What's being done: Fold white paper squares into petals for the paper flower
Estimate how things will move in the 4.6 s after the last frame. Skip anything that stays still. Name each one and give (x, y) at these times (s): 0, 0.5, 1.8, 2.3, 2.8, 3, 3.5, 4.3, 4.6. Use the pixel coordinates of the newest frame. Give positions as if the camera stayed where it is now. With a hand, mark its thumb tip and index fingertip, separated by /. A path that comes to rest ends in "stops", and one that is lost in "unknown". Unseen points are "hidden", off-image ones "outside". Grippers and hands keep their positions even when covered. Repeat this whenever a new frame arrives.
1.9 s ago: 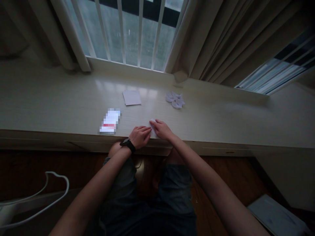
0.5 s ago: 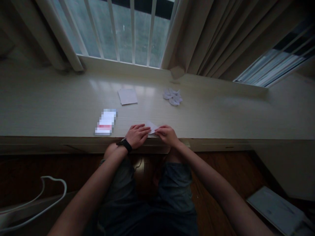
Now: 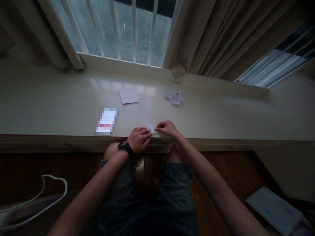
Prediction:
left hand: (149, 139)/(154, 135) (151, 142)/(155, 135) (150, 138)/(156, 133) (149, 141)/(155, 133) (148, 141)/(154, 133) (148, 141)/(154, 132) (146, 143)/(154, 132) (143, 140)/(153, 131) (143, 140)/(153, 130)
right hand: (156, 129)/(156, 129) (156, 129)/(156, 130) (156, 135)/(151, 128) (158, 136)/(152, 131) (157, 127)/(157, 128) (157, 128)/(156, 129) (156, 131)/(155, 131) (154, 134)/(154, 135) (152, 135)/(152, 136)

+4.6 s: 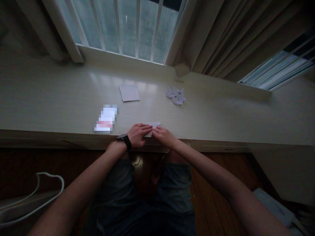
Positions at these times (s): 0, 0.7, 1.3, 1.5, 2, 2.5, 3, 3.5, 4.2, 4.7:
left hand: (144, 140)/(154, 130) (144, 141)/(155, 130) (144, 141)/(154, 130) (144, 141)/(154, 130) (145, 140)/(153, 130) (150, 135)/(153, 131) (150, 132)/(150, 120) (148, 126)/(150, 124) (148, 128)/(150, 128) (146, 131)/(150, 129)
right hand: (153, 135)/(153, 136) (157, 130)/(156, 131) (159, 127)/(159, 128) (159, 128)/(158, 129) (160, 124)/(159, 123) (154, 128)/(154, 123) (155, 128)/(154, 125) (154, 128)/(154, 123) (155, 129)/(152, 129) (156, 131)/(152, 129)

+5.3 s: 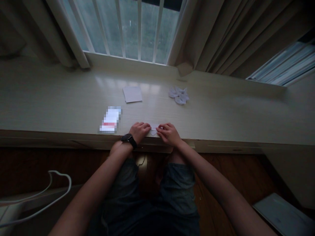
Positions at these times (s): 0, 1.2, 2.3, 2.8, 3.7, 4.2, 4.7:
left hand: (149, 130)/(151, 130) (154, 136)/(156, 127) (155, 134)/(157, 127) (155, 131)/(152, 122) (154, 133)/(155, 132) stops
right hand: (159, 134)/(155, 130) (160, 136)/(157, 131) (163, 138)/(160, 134) (159, 129)/(158, 130) (153, 125)/(152, 126) (150, 121)/(150, 123) (159, 132)/(158, 134)

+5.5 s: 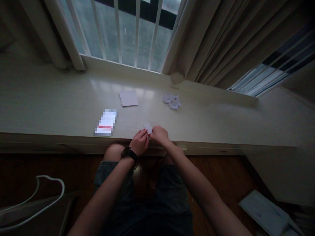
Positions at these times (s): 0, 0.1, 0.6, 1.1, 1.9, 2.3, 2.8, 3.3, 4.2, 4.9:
left hand: (148, 139)/(151, 134) (148, 139)/(151, 134) (148, 141)/(149, 136) (147, 141)/(149, 134) (147, 128)/(145, 128) (149, 126)/(147, 125) (150, 125)/(149, 124) (152, 126)/(151, 124) (151, 127)/(149, 127) (151, 127)/(148, 126)
right hand: (149, 134)/(153, 133) (149, 134)/(153, 133) (148, 134)/(151, 132) (150, 134)/(151, 132) (154, 128)/(155, 130) (155, 126)/(155, 126) (155, 125)/(155, 125) (156, 126)/(154, 127) (155, 128)/(157, 128) (157, 127)/(157, 128)

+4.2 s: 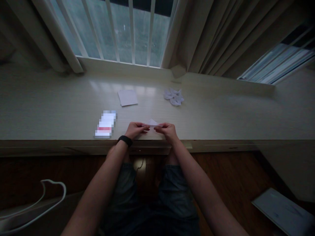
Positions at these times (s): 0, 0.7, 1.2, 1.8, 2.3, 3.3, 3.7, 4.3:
folded white paper: (153, 124) (152, 123) (150, 127) (153, 129) (154, 130) (156, 134) (154, 133) (152, 133)
left hand: (150, 127)/(149, 127) (150, 126)/(148, 126) (152, 131)/(151, 119) (157, 128)/(154, 129) (159, 129)/(154, 132) (159, 129)/(155, 133) (157, 128)/(154, 132) (156, 125)/(154, 128)

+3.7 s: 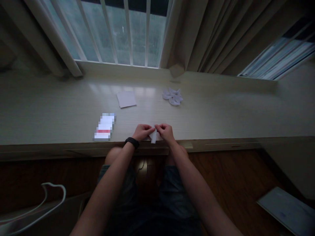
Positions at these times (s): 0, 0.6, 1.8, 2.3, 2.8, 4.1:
folded white paper: (153, 134) (151, 134) (150, 130) (150, 129) (149, 128) (147, 129)
left hand: (156, 129)/(153, 133) (154, 126)/(153, 129) (151, 123)/(150, 126) (152, 125)/(150, 129) (151, 123)/(149, 128) (152, 127)/(149, 129)
right hand: (155, 125)/(158, 131) (153, 129)/(155, 132) (149, 132)/(155, 136) stops

